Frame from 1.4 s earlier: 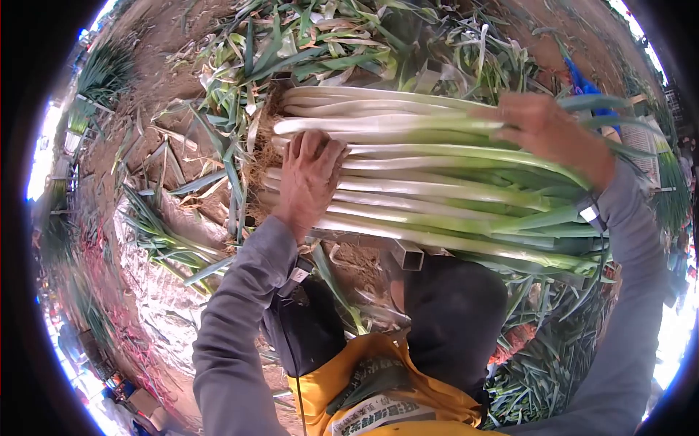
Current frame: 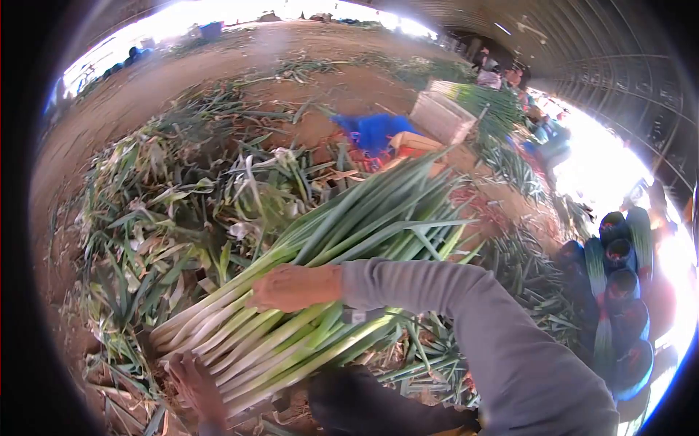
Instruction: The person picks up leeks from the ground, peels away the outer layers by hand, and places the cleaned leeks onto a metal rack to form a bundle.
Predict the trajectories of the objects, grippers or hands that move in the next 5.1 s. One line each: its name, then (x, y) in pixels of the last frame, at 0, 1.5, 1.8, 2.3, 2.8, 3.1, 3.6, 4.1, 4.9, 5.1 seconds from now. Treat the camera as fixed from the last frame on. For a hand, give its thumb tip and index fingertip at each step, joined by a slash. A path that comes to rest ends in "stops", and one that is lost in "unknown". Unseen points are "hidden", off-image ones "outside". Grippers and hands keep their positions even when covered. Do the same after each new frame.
left hand: (196, 364)/(188, 354) (194, 387)/(179, 375) outside outside outside outside unknown
right hand: (270, 309)/(257, 304) (311, 273)/(301, 265) (286, 387)/(271, 378) outside outside outside outside unknown

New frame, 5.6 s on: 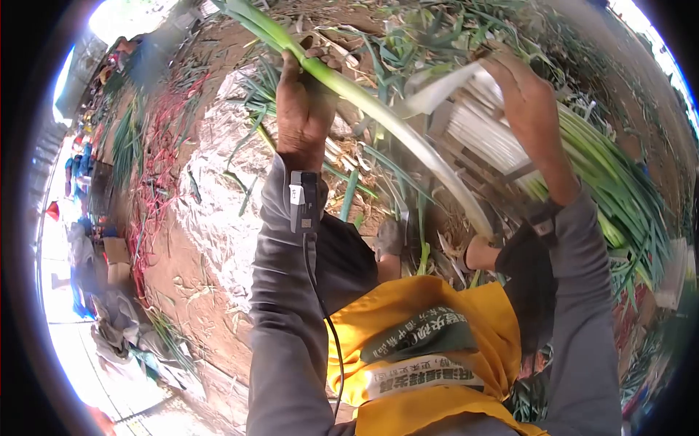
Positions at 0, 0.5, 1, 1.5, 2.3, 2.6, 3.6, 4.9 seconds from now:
long leek with curved white stem: (328, 76) (325, 77) (389, 72) (402, 65) (339, 63) (314, 69) (322, 83) (317, 74)
pale strip of leek skin: (442, 87) (450, 130) hidden hidden hidden hidden hidden hidden
left hand: (286, 53)/(311, 42) (295, 50)/(319, 40) (370, 37)/(394, 35) (387, 44)/(398, 35) (333, 42)/(331, 39) (289, 43)/(291, 43) (268, 56)/(283, 50) (290, 47)/(309, 43)
right hand: (486, 67)/(478, 58) (498, 111)/(496, 101) (394, 81)/(400, 57) (396, 95)/(408, 83) (448, 174)/(445, 162) (448, 181)/(451, 161) (443, 184)/(436, 173) (444, 174)/(435, 160)

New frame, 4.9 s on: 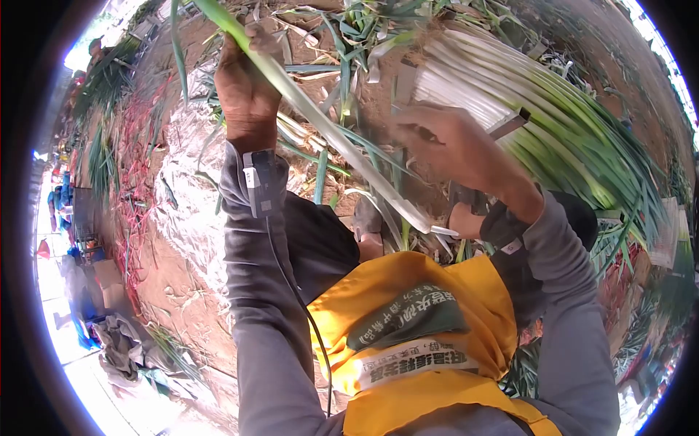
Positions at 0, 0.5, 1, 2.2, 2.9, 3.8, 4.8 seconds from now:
long leek with curved white stem: (259, 57) (258, 50) (270, 44) (333, 42) (268, 43) (251, 45) (270, 46)
left hand: (225, 35)/(244, 27) (228, 37)/(244, 23) (238, 34)/(259, 17) (306, 15)/(320, 6) (233, 29)/(255, 17) (233, 35)/(244, 30) (248, 26)/(237, 20)
right hand: (405, 144)/(394, 128) (362, 153)/(364, 129) (361, 115)/(356, 99) (312, 38)/(329, 26) (380, 115)/(375, 105) (389, 117)/(387, 104) (380, 135)/(381, 146)

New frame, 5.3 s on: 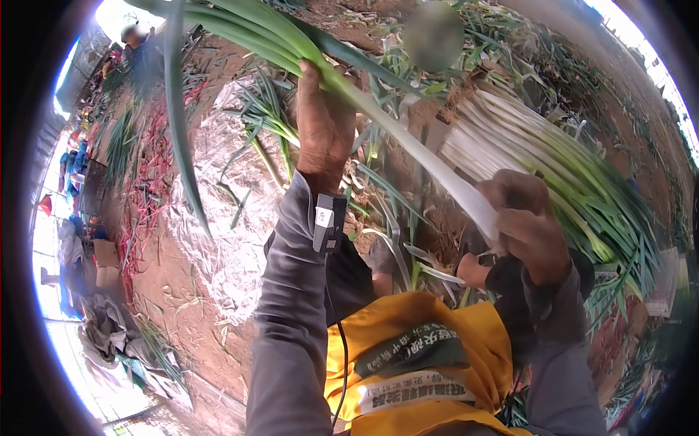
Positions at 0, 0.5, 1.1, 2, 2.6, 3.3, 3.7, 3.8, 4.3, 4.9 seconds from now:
long leek with curved white stem: (333, 81) (341, 84) (359, 93) (383, 82) (384, 78) (391, 78) (405, 81) (404, 84) (402, 89) (425, 79)
long green outer leek leaf with pale sheath: hidden hidden hidden hidden hidden hidden hidden hidden (377, 73) (394, 75)
left hand: (305, 65)/(321, 61) (313, 66)/(330, 56) (331, 73)/(351, 64) (373, 73)/(383, 71) (370, 80)/(381, 73) (378, 80)/(380, 73) (390, 81)/(383, 73) (392, 81)/(382, 74) (386, 82)/(377, 75) (406, 89)/(397, 82)
right hand: (492, 220)/(493, 218) (436, 156)/(437, 142) (394, 123)/(397, 119) (402, 117)/(404, 116) (408, 120)/(419, 106) (430, 108)/(416, 126) (401, 107)/(405, 96) (402, 107)/(405, 98) (406, 97)/(409, 88) (417, 86)/(415, 88)

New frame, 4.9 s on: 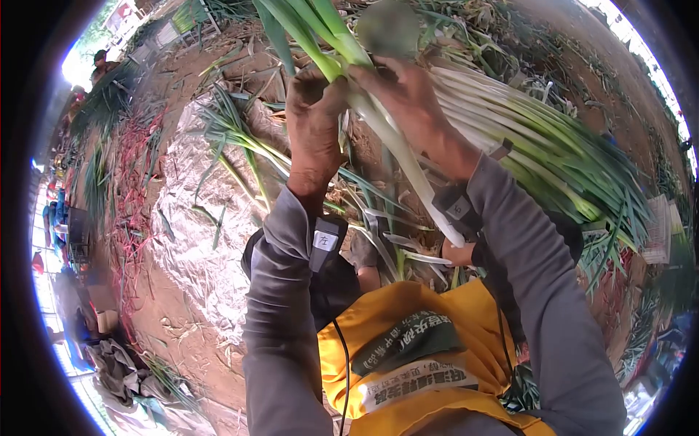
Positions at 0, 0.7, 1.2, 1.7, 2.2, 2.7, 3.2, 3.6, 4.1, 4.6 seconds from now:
long leek with curved white stem: (363, 65) (464, 33) (503, 43) (263, 69) (236, 88) (233, 90) (248, 103) (228, 114) (256, 70) (273, 81)
long green outer leek leaf with pale sheath: (330, 68) (320, 88) (369, 141) (373, 175) stops
left hand: (343, 80)/(335, 74) (330, 96)/(322, 90) (368, 94)/(375, 91) (240, 64)/(264, 43) (205, 85)/(224, 55) (204, 85)/(224, 58) (216, 93)/(229, 79) (207, 107)/(214, 98) (259, 70)/(255, 56) (248, 73)/(257, 59)
right hand: (355, 74)/(355, 76) outside outside (374, 148)/(376, 145) (386, 191)/(379, 166) (425, 167)/(425, 150) (412, 190)/(402, 186) (495, 175)/(481, 163) (402, 168)/(404, 120) (414, 205)/(408, 197)

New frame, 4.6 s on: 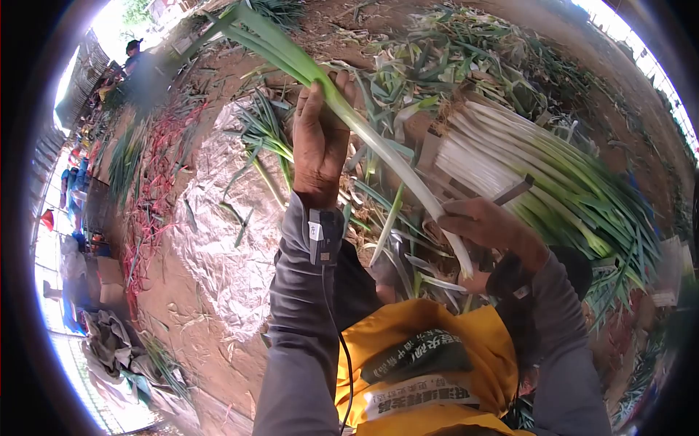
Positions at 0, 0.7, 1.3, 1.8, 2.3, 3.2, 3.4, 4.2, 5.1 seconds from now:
long leek with curved white stem: (333, 98) (361, 115) (355, 116) (618, 64) (563, 125) (559, 132) (560, 136) (560, 136) hidden
left hand: (312, 87)/(320, 75) (344, 87)/(342, 78) (311, 97)/(325, 90) (458, 98)/(462, 98) (503, 117)/(501, 112) (497, 114)/(499, 107) (495, 115)/(497, 108) (484, 105)/(483, 102) (377, 98)/(379, 96)
right hand: (443, 226)/(437, 219) (413, 143)/(409, 137) (413, 159)/(405, 159) (656, 75)/(655, 73) (583, 140)/(580, 131) (570, 151)/(565, 142) (572, 157)/(567, 150) (571, 157)/(567, 150) (575, 159)/(573, 150)

